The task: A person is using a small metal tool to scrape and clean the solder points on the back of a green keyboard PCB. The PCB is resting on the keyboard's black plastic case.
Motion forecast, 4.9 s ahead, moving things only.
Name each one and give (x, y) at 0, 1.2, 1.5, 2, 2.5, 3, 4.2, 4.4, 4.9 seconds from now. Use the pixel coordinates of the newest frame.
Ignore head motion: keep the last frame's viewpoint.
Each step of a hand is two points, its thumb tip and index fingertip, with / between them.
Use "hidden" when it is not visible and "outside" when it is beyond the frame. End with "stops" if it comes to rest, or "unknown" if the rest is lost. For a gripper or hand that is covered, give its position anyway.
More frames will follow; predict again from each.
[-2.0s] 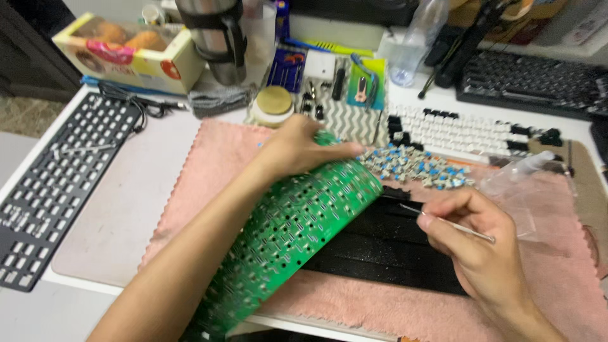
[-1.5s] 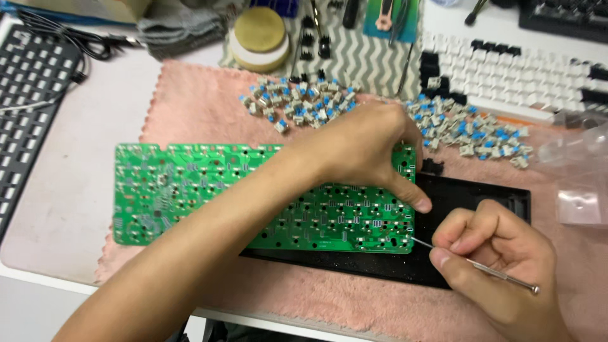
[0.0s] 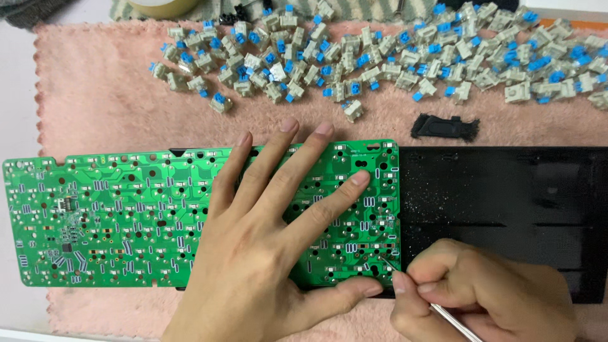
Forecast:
green keyboard PCB: (201, 217) (182, 233) (180, 231) (179, 229) (178, 230) (180, 229) (177, 236) stops
small metal screwdriver: (437, 308) (416, 304) (414, 304) (412, 303) (417, 302) (414, 300) (413, 308) (412, 308) (434, 300)
left hand: (382, 286)/(367, 179) (374, 282)/(356, 181) (371, 280)/(353, 180) (368, 277)/(351, 181) (367, 280)/(351, 181) (367, 275)/(350, 180) (365, 287)/(353, 185) stops
right hand: (394, 269)/(438, 304) (378, 270)/(416, 301) (380, 268)/(418, 303) (375, 267)/(420, 309) (378, 268)/(419, 301) (379, 270)/(421, 300) (372, 271)/(433, 313) (372, 269)/(430, 310) (393, 275)/(434, 300)

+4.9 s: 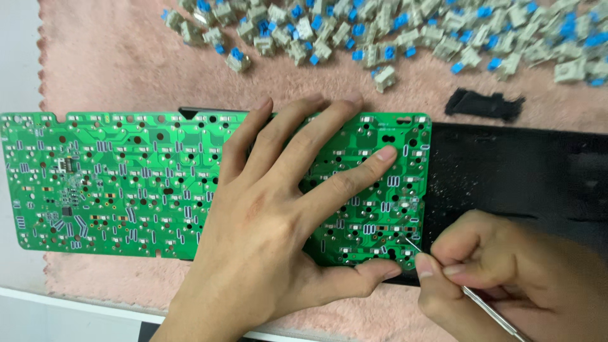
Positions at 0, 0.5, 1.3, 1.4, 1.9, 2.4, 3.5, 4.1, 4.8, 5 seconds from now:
green keyboard PCB: (214, 186) (169, 201) (143, 237) (152, 231) (190, 200) (217, 189) (220, 188) (214, 191) (206, 191) (207, 192)
small metal screwdriver: (465, 291) (484, 265) (561, 224) (550, 199) (450, 192) (437, 197) (426, 203) (422, 198) stops
left hand: (402, 263)/(395, 156) (413, 290)/(407, 155) (419, 323)/(428, 179) (414, 315)/(421, 176) (400, 281)/(400, 158) (409, 265)/(401, 150) (402, 232)/(395, 156) (401, 223)/(396, 160) (407, 276)/(396, 155) (407, 269)/(396, 156)
right hand: (420, 264)/(466, 291) (431, 244)/(446, 235) (493, 231)/(474, 217) (480, 222)/(498, 199) (419, 226)/(405, 168) (407, 230)/(404, 143) (401, 226)/(397, 140) (401, 218)/(406, 142) (410, 222)/(410, 139) (405, 222)/(404, 147)

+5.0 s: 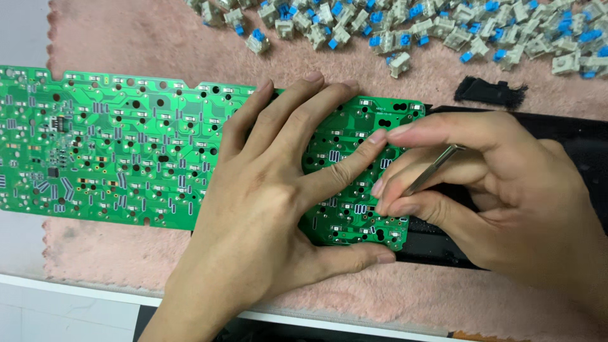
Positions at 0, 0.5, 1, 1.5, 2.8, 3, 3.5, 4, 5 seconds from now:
right hand: (396, 205)/(401, 131) (395, 205)/(407, 138) (397, 205)/(409, 143) (396, 205)/(409, 143) (394, 209)/(406, 149) (402, 211)/(407, 150) (399, 214)/(410, 151) (397, 206)/(404, 144) (398, 207)/(413, 153)

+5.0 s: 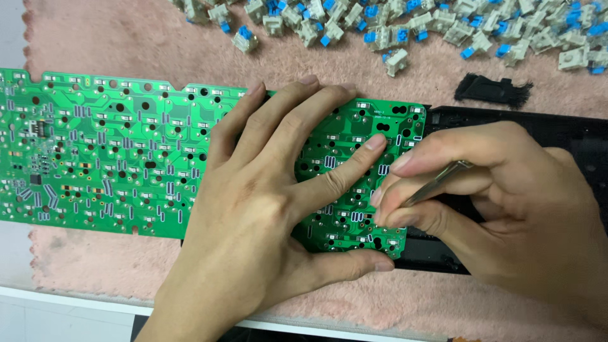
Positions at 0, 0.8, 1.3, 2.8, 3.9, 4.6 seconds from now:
green keyboard PCB: (192, 162) (164, 149) (168, 139) (185, 136) (183, 142) (185, 143)
small metal screwdriver: (424, 192) (553, 195) (484, 263) (478, 264) (421, 270) (430, 276)
left hand: (396, 262)/(391, 141) (401, 235)/(374, 108) (394, 213)/(363, 96) (398, 204)/(365, 106) (377, 214)/(363, 109) (376, 215)/(364, 112)
right hand: (395, 213)/(411, 156) (493, 188)/(545, 183) (423, 255)/(463, 233) (422, 234)/(453, 254) (393, 227)/(426, 269) (397, 237)/(422, 280)

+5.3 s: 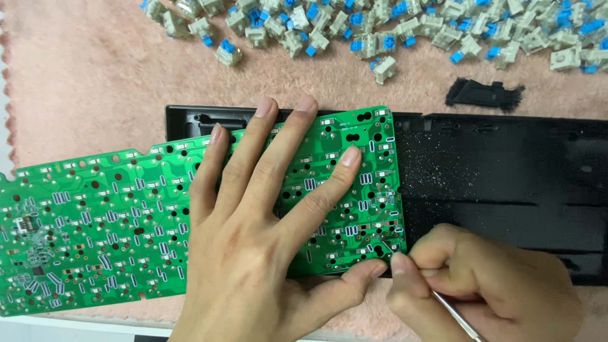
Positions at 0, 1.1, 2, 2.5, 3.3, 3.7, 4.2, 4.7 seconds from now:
small metal screwdriver: (437, 295) (443, 300) (443, 300) (444, 301) (469, 306) (447, 297) stops
right hand: (397, 257)/(436, 296) (391, 252)/(448, 311) (392, 260)/(439, 305) (398, 261)/(432, 303) (417, 259)/(450, 305) (408, 252)/(456, 307) (411, 269)/(437, 302) (405, 260)/(452, 308)

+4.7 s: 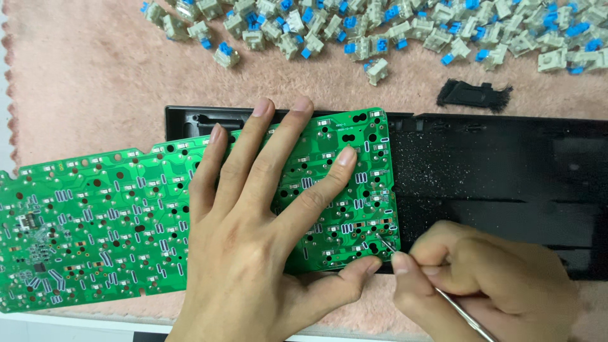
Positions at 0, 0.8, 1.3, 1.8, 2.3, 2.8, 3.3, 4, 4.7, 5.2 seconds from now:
green keyboard PCB: (183, 216) (184, 215) (184, 215) (182, 217) (180, 217) (180, 218) (164, 228) (119, 286) (125, 298) (148, 294)
small metal screwdriver: (441, 293) (446, 295) (450, 293) (447, 292) (445, 293) (443, 294) (484, 270) (542, 77) (582, 96) outside
small black cloth scrap: (474, 96) (474, 96) (474, 96) (474, 96) (474, 96) (474, 96) (474, 96) (469, 80) (468, 83) (540, 189)
left hand: (381, 257)/(357, 160) (383, 256)/(359, 158) (383, 254)/(358, 157) (383, 258)/(358, 159) (381, 256)/(357, 158) (381, 258)/(356, 160) (379, 266)/(356, 161) (388, 329)/(378, 173) (307, 324)/(294, 193) (308, 337)/(323, 225)
right hand: (399, 255)/(444, 299) (398, 252)/(450, 307) (395, 250)/(464, 303) (401, 253)/(446, 298) (397, 252)/(451, 301) (393, 254)/(462, 305) (426, 240)/(483, 270) (501, 101)/(460, 105) (491, 95)/(497, 96) (517, 215)/(481, 169)

